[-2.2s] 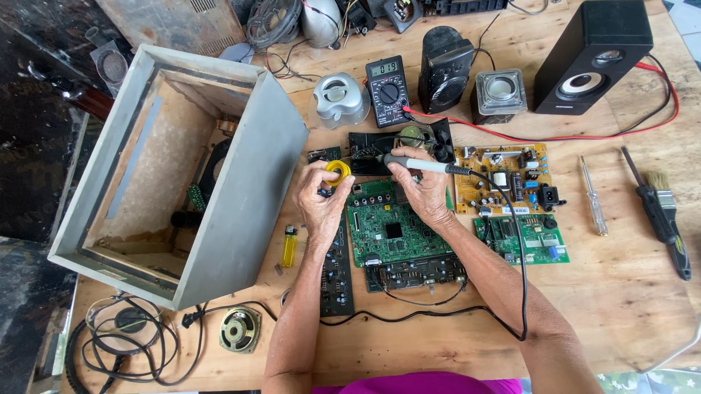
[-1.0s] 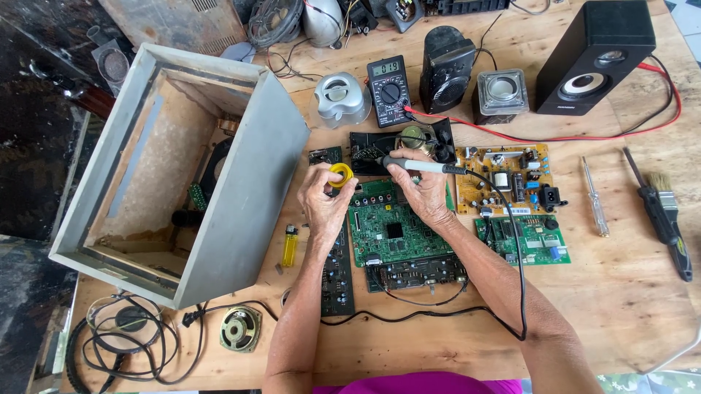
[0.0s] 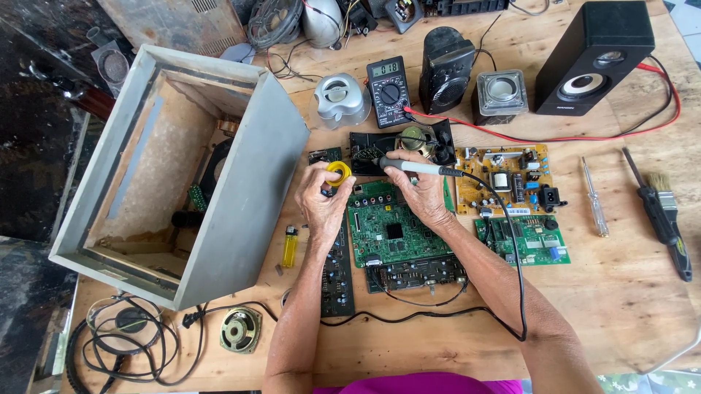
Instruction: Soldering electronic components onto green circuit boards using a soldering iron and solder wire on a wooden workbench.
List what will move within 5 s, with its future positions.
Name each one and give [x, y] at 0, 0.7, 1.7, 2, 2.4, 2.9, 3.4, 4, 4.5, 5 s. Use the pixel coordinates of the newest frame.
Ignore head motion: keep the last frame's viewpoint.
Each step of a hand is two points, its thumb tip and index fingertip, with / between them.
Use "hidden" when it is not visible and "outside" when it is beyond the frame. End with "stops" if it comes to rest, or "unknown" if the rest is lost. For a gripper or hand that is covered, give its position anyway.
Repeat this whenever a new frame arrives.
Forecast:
grey corded soldering iron: [416, 166] [421, 167] [433, 161] stops
yellow solder wire spool: [337, 173] [334, 169] [347, 176] stops
left hand: [352, 175]/[339, 178] [349, 171]/[337, 174] [362, 181]/[349, 181] stops
right hand: [389, 167]/[391, 155] [393, 165]/[394, 154] [409, 156]/[408, 153] stops

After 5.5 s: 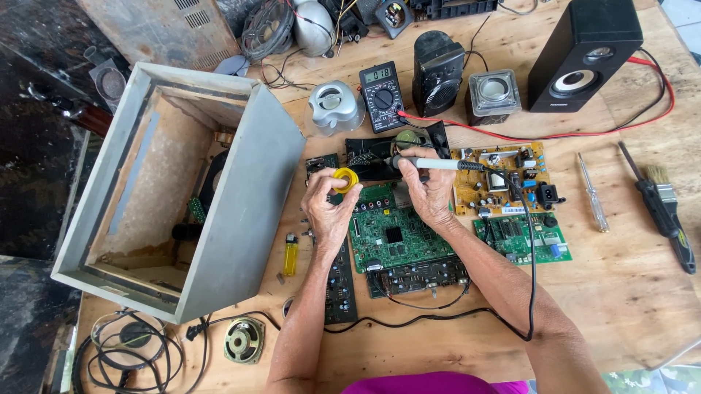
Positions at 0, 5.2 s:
yellow solder wire spool: [345, 180] [328, 256]
left hand: [359, 181]/[346, 185] [344, 256]/[330, 258]

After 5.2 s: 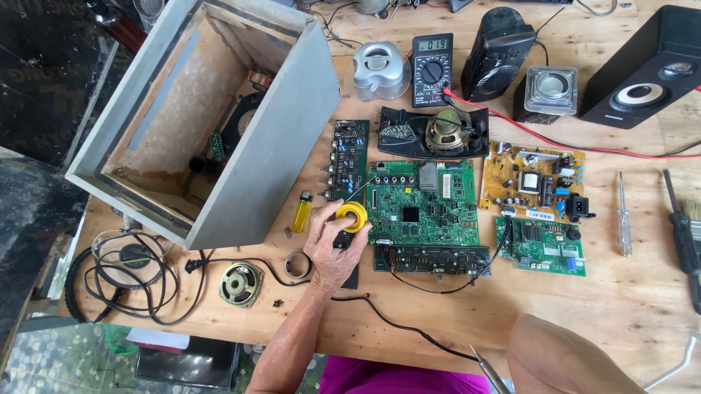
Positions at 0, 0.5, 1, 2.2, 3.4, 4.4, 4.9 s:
grey corded soldering iron: hidden hidden [498, 385] [506, 148] [465, 164] stops
yellow solder wire spool: [352, 217] [355, 219] [359, 219] [369, 168] [387, 157] stops
left hand: [367, 220]/[354, 219] [372, 223]/[359, 223] [375, 223]/[362, 223] [383, 174]/[370, 177] [403, 162]/[388, 165] stops

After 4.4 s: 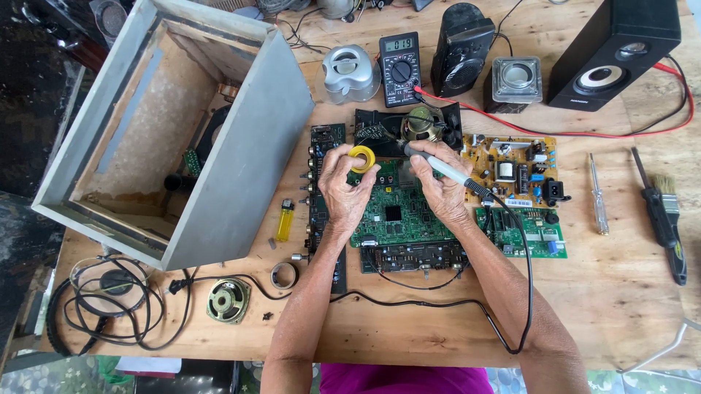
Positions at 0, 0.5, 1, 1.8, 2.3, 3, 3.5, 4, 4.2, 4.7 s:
grey corded soldering iron: [438, 164] [436, 164] [436, 164] [438, 167] [439, 166] [436, 166] [431, 168] [434, 165] [467, 170] [394, 130]
yellow solder wire spool: [361, 159] [360, 158] [359, 157] [360, 159] [362, 159] [358, 159] [355, 158] [355, 160] [353, 157] [314, 180]
left hand: [377, 164]/[362, 166] [377, 163]/[363, 165] [376, 162]/[362, 165] [377, 161]/[362, 164] [378, 162]/[364, 165] [375, 162]/[359, 165] [372, 162]/[357, 164] [371, 162]/[357, 165] [369, 160]/[354, 163] [334, 180]/[319, 188]
right hand: [414, 152]/[412, 146] [412, 153]/[410, 145] [411, 154]/[411, 145] [415, 153]/[412, 146] [415, 153]/[412, 146] [411, 153]/[409, 144] [405, 157]/[403, 148] [410, 154]/[408, 146] [441, 151]/[431, 143] [389, 123]/[383, 113]

